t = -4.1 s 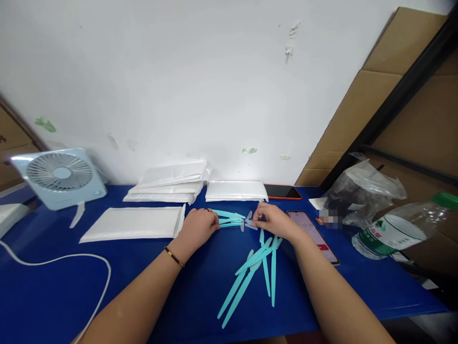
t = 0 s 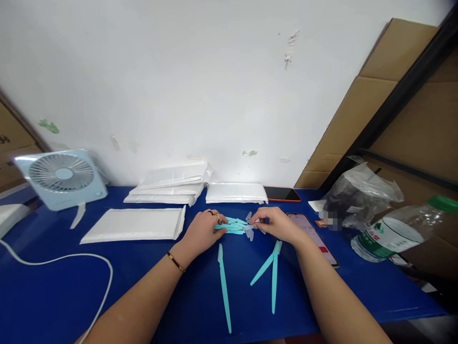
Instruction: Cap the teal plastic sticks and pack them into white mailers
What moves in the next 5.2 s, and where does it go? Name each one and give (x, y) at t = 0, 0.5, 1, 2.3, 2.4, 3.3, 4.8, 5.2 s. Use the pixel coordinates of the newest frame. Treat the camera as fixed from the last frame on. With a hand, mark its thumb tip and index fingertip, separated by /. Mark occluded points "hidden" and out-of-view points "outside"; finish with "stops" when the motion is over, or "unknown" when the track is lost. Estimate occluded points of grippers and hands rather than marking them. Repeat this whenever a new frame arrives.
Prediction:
teal plastic stick: (275, 278) (275, 278) (275, 278) (240, 263) (238, 263) (230, 265) stops
teal plastic stick: (225, 289) (227, 255) (237, 235) hidden hidden hidden hidden hidden
clear plastic cap: hidden hidden hidden hidden hidden hidden (250, 210) (239, 215)
left hand: (224, 229)/(226, 225) (229, 256)/(224, 255) (238, 239)/(238, 232) (234, 263)/(229, 250) (235, 271)/(230, 262) (241, 286)/(244, 242) (221, 220)/(220, 222) (222, 220)/(221, 222)
right hand: (256, 225)/(251, 226) (252, 239)/(249, 236) (249, 237)/(248, 237) (257, 257)/(256, 248) (257, 267)/(255, 258) (259, 224)/(250, 220) (254, 208)/(253, 207) (245, 214)/(244, 214)

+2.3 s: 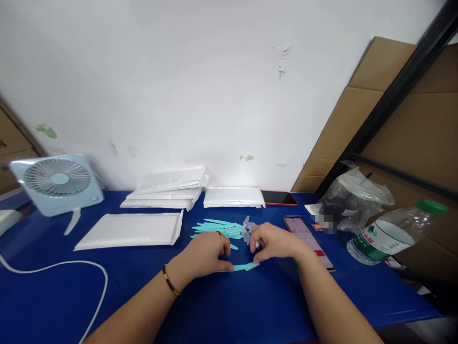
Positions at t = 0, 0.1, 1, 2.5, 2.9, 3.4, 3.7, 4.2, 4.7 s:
teal plastic stick: (238, 268) (235, 268) (227, 269) stops
teal plastic stick: hidden hidden hidden (230, 240) (230, 240) (231, 242) (229, 229) (224, 222) (222, 224)
clear plastic cap: hidden hidden hidden (247, 214) (237, 219) hidden hidden hidden hidden
left hand: (232, 268)/(227, 255) (233, 276)/(228, 266) (239, 291)/(242, 247) (219, 225)/(218, 227) (220, 225)/(219, 226) (222, 242)/(221, 241) (219, 228)/(218, 233) (214, 217)/(212, 226) (215, 218)/(212, 227)
right hand: (255, 261)/(254, 252) (255, 272)/(253, 262) (257, 228)/(248, 224) (252, 212)/(250, 211) (243, 218)/(242, 218) (261, 223)/(260, 222) (258, 222)/(257, 222) (258, 221)/(252, 221) (247, 225)/(239, 224)

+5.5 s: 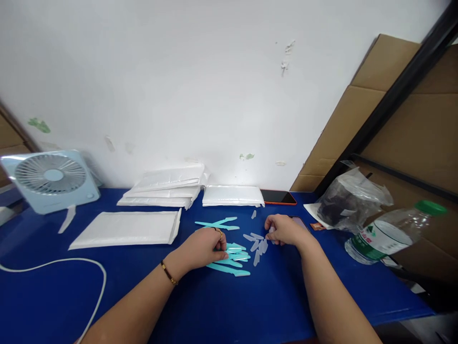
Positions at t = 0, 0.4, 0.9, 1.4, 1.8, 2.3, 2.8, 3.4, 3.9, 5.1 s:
teal plastic stick: (230, 248) (229, 227) (228, 225) (229, 225) (228, 223) hidden hidden hidden hidden hidden
clear plastic cap: (269, 232) (253, 208) (246, 216) (243, 218) (236, 223) hidden hidden hidden hidden hidden
left hand: (228, 256)/(223, 253) (228, 230)/(224, 234) (227, 227)/(222, 231) (227, 228)/(223, 231) (224, 227)/(221, 227) (226, 243)/(224, 248) (224, 226)/(222, 232) (223, 238)/(222, 235) (223, 237)/(219, 240) (223, 222)/(221, 230)
right hand: (268, 237)/(267, 231) (260, 207)/(258, 207) (252, 212)/(251, 213) (250, 216)/(248, 219) (240, 226)/(240, 227) (251, 234)/(248, 233) (252, 216)/(254, 215) (260, 228)/(257, 226) (246, 236)/(245, 238) (256, 212)/(256, 211)

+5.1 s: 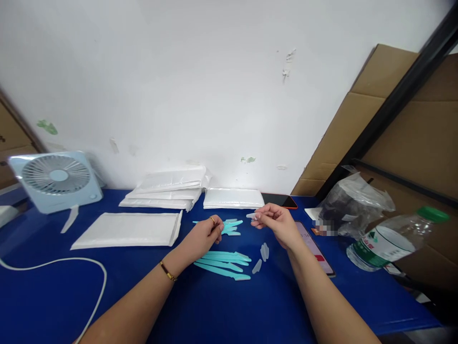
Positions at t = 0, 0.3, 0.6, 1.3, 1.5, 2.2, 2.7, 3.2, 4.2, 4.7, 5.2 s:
teal plastic stick: (225, 254) (225, 254) (225, 254) (232, 243) (232, 243) (230, 240) (230, 240) (230, 240) (230, 240) hidden hidden
teal plastic stick: hidden hidden hidden (226, 255) (226, 255) (227, 255) (229, 227) (231, 223) hidden hidden hidden
teal plastic stick: hidden hidden hidden hidden hidden (225, 257) (225, 257) (225, 257) (227, 257) (232, 227) (231, 224)
clear plastic cap: hidden hidden hidden hidden hidden hidden (264, 250) (264, 250) (261, 246) (252, 220) (248, 222)
left hand: (224, 225)/(222, 233) (226, 225)/(224, 233) (223, 233)/(224, 229) (225, 242)/(222, 244) (225, 242)/(222, 243) (222, 252)/(222, 250) (224, 231)/(222, 233) (225, 227)/(222, 228) (223, 257)/(224, 254) (225, 230)/(223, 233) (224, 226)/(220, 230)
right hand: (256, 215)/(257, 215) (246, 220)/(246, 220) (250, 238)/(248, 234) (258, 253)/(260, 250) (257, 252)/(260, 250) (268, 249)/(261, 248) (259, 236)/(249, 231) (255, 212)/(255, 213) (264, 251)/(264, 246) (256, 219)/(257, 219) (254, 226)/(254, 223)

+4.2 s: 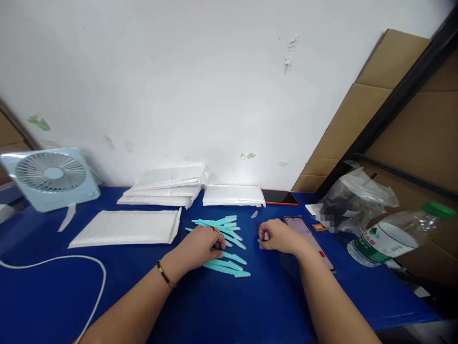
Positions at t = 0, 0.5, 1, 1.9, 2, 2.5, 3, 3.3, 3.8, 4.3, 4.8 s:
teal plastic stick: (226, 255) (231, 225) (230, 222) (226, 223) (228, 223) hidden hidden hidden hidden hidden hidden
teal plastic stick: (217, 262) (217, 262) (217, 262) (217, 262) (217, 262) (221, 263) (226, 237) (226, 232) (229, 232) (228, 239) hidden
clear plastic cap: (254, 215) hidden hidden hidden hidden (253, 215) (252, 220) (244, 226) (239, 230) hidden hidden
clear plastic cap: (261, 243) (252, 218) (248, 220) (249, 220) (245, 223) hidden hidden hidden hidden hidden hidden
left hand: (223, 254)/(223, 252) (225, 228)/(222, 230) (223, 224)/(220, 228) (221, 222)/(218, 227) (222, 224)/(219, 228) (223, 256)/(226, 249) (225, 240)/(222, 243) (223, 233)/(221, 236) (224, 233)/(222, 237) (226, 237)/(226, 231) (240, 279)/(242, 239)
right hand: (264, 248)/(264, 243) (256, 216)/(257, 216) (254, 224)/(254, 220) (257, 224)/(258, 222) (253, 227)/(253, 225) (259, 218)/(253, 215) (253, 224)/(253, 224) (250, 230)/(245, 228) (246, 231)/(241, 230) (250, 223)/(246, 223) (259, 216)/(256, 215)

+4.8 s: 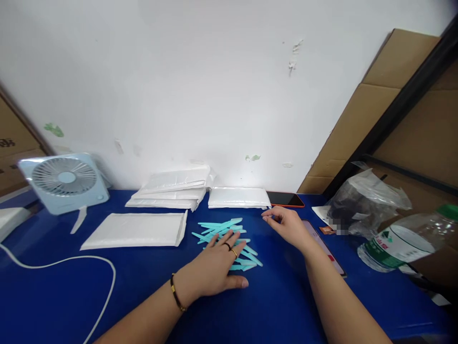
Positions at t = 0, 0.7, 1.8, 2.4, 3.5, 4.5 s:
bunch of teal plastic sticks: (228, 244) (237, 240) (228, 231) (224, 225) (209, 221) (226, 240)
left hand: (248, 282)/(249, 241) (225, 247)/(227, 241) (240, 233)/(238, 243) (237, 229)/(239, 224) (222, 216)/(224, 211) (209, 210)/(206, 198)
right hand: (266, 218)/(262, 217) (248, 249)/(240, 240) (246, 186)/(224, 190) (220, 249)/(228, 194) (270, 208)/(267, 206) (334, 222)/(330, 216)

